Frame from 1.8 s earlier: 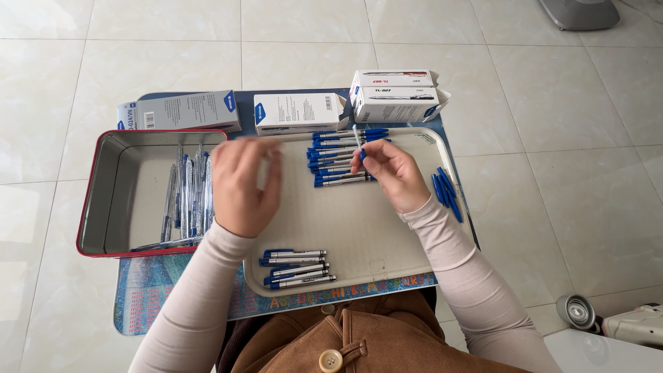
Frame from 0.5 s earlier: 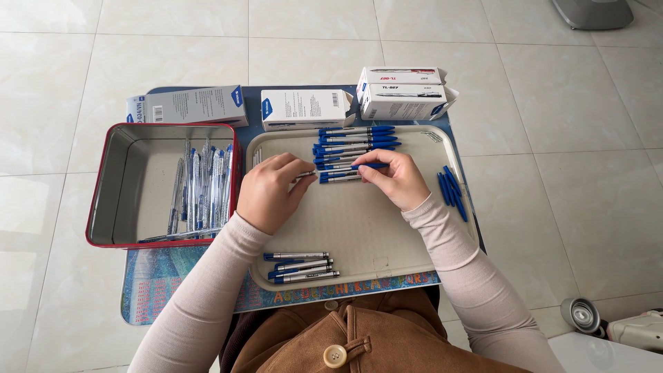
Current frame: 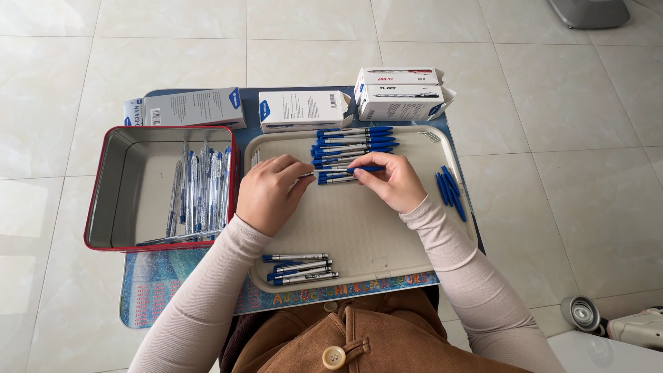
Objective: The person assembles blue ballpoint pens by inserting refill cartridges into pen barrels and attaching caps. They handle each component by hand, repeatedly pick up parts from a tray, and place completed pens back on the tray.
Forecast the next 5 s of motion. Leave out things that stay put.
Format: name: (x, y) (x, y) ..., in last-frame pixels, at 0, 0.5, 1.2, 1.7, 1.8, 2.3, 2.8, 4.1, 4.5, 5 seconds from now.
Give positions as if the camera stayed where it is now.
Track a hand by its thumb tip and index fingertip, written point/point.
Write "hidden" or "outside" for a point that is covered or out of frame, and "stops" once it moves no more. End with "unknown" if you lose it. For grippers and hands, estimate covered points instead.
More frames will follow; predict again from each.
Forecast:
white pen barrel with blue clip: (300, 177) (315, 186) (318, 188) (317, 187) (317, 187) (318, 187) (317, 186) (327, 181) (305, 176) (306, 176)
blue pen grip section with refill: (365, 169) (351, 183) (350, 186) (346, 186) (348, 184) (345, 185) (349, 185) (363, 177) (349, 187) (351, 184)
left hand: (307, 176)/(311, 171) (326, 189)/(328, 184) (329, 189)/(330, 187) (329, 187)/(331, 186) (328, 187)/(329, 186) (331, 189)/(331, 186) (328, 188)/(330, 185) (325, 184)/(325, 183) (255, 156)/(328, 167) (276, 162)/(319, 157)
right hand: (356, 171)/(350, 166) (339, 188)/(334, 175) (334, 193)/(335, 182) (339, 180)/(337, 192) (333, 187)/(332, 185) (338, 180)/(340, 198) (337, 184)/(335, 185) (351, 175)/(351, 183) (338, 192)/(336, 183) (341, 190)/(340, 181)

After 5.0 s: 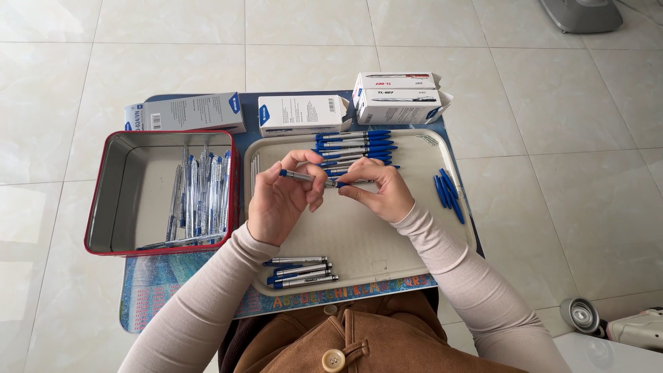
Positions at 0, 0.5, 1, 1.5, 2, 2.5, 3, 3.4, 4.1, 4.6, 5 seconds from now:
white pen barrel with blue clip: (306, 178) (303, 175) (303, 177) (304, 180) (344, 157) stops
blue pen grip section with refill: (350, 185) (346, 188) (346, 193) (349, 193) (378, 154) stops
thin white ink refill: hidden hidden hidden hidden hidden hidden hidden hidden hidden (280, 151) (306, 161)
left hand: (276, 165)/(318, 159) (268, 160)/(312, 156) (256, 154)/(315, 152) (269, 161)/(319, 152) (297, 165)/(300, 151) (267, 175)/(267, 175) (265, 183)/(267, 181) (263, 183)/(264, 178) (265, 185)/(264, 170) (279, 185)/(273, 157) (297, 188)/(303, 171)
right hand: (340, 192)/(339, 183) (336, 193)/(335, 187) (345, 190)/(337, 195) (337, 203)/(330, 194) (378, 164)/(371, 151) (374, 167)/(372, 151) (374, 163)/(374, 152) (373, 160)/(374, 151) (437, 142)/(437, 139) (432, 145)/(431, 143) (427, 154)/(429, 154)

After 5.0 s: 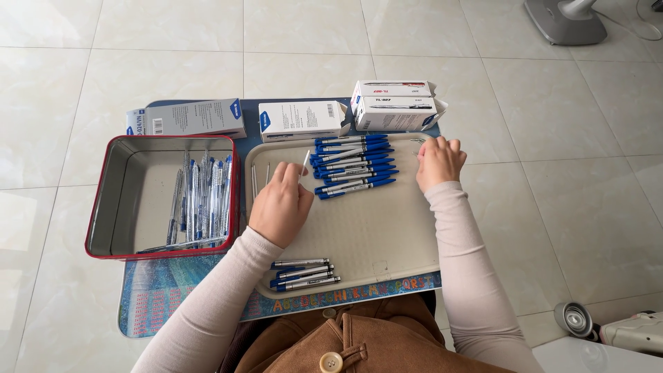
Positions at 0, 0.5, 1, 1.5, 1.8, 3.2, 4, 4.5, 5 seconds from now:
thin white ink refill: (305, 164) (339, 182) (346, 191) (346, 191) (345, 193) (347, 188) (318, 174) (319, 173) (331, 172)
blue pen grip section: hidden hidden hidden hidden hidden (437, 191) (351, 163) (343, 168) (344, 172)
left hand: (296, 190)/(302, 174) (329, 201)/(334, 203) (340, 204)/(342, 210) (338, 204)/(340, 213) (338, 205)/(339, 214) (338, 200)/(341, 209) (307, 179)/(313, 175) (305, 179)/(311, 175) (315, 183)/(335, 169)
right hand: (422, 159)/(424, 158) (385, 158)/(376, 155) (357, 169)/(347, 171) (357, 172)/(347, 172) (355, 172)/(345, 172) (440, 189)/(447, 186) (351, 162)/(345, 157) (344, 170)/(337, 166) (338, 174)/(328, 169)

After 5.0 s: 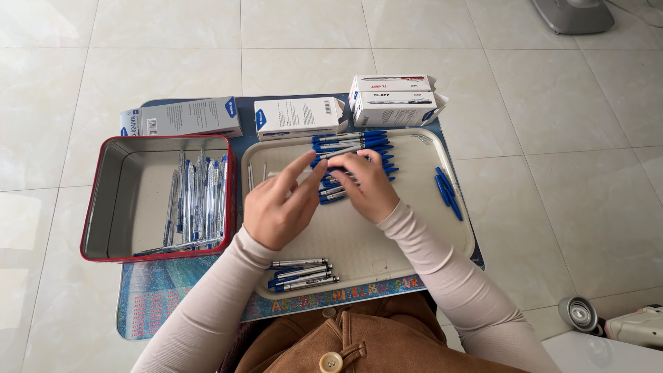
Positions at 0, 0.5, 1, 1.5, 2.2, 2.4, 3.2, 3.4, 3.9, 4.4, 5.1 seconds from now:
thin white ink refill: (327, 169) (352, 126) (343, 150) (337, 158) hidden hidden hidden hidden hidden hidden hidden
blue pen grip section: (341, 169) (364, 141) (369, 151) (369, 155) (344, 172) (344, 175) (348, 173) (345, 172) (343, 174) (343, 179) (344, 182)
white pen barrel with blue clip: (297, 262) (297, 262) (317, 239) (300, 163) (310, 175) (314, 178) (316, 176) (315, 176) (313, 177) (315, 180) (301, 171)
left hand: (311, 181)/(330, 167) (298, 197)/(295, 193) (323, 245)/(319, 239) (294, 165)/(298, 160) (309, 177)/(315, 175) (312, 180)/(315, 179) (311, 179)/(318, 177) (309, 179)/(316, 178) (308, 178)/(316, 177) (310, 181)/(318, 179) (305, 175)/(282, 148)
right hand: (334, 171)/(324, 166) (368, 144)/(361, 135) (359, 150)/(354, 145) (357, 154)/(354, 151) (331, 176)/(326, 168) (329, 178)/(324, 170) (335, 170)/(334, 170) (337, 169)/(336, 178) (330, 177)/(329, 174) (327, 179)/(325, 179) (338, 170)/(328, 187)

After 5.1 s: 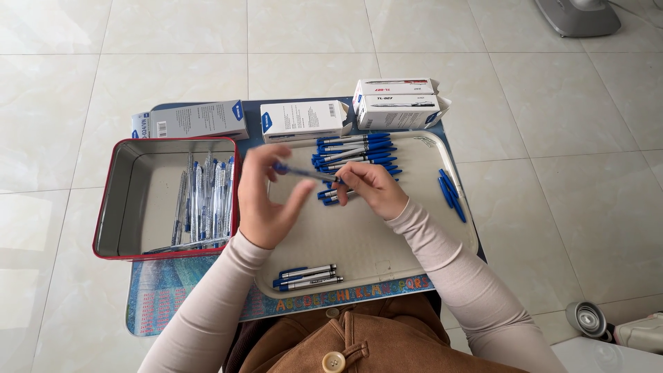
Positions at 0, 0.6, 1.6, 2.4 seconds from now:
blue pen grip section: (348, 183) (336, 223) (335, 223) (369, 136)
white pen barrel with blue clip: (306, 173) (295, 195) (292, 194) (343, 152)
left hand: (310, 177)/(287, 150) (270, 163)/(310, 190) (255, 165)/(315, 181) (262, 174)/(267, 174)
right hand: (342, 172)/(332, 188) (325, 214)/(316, 226) (322, 215)/(319, 223) (368, 161)/(357, 148)

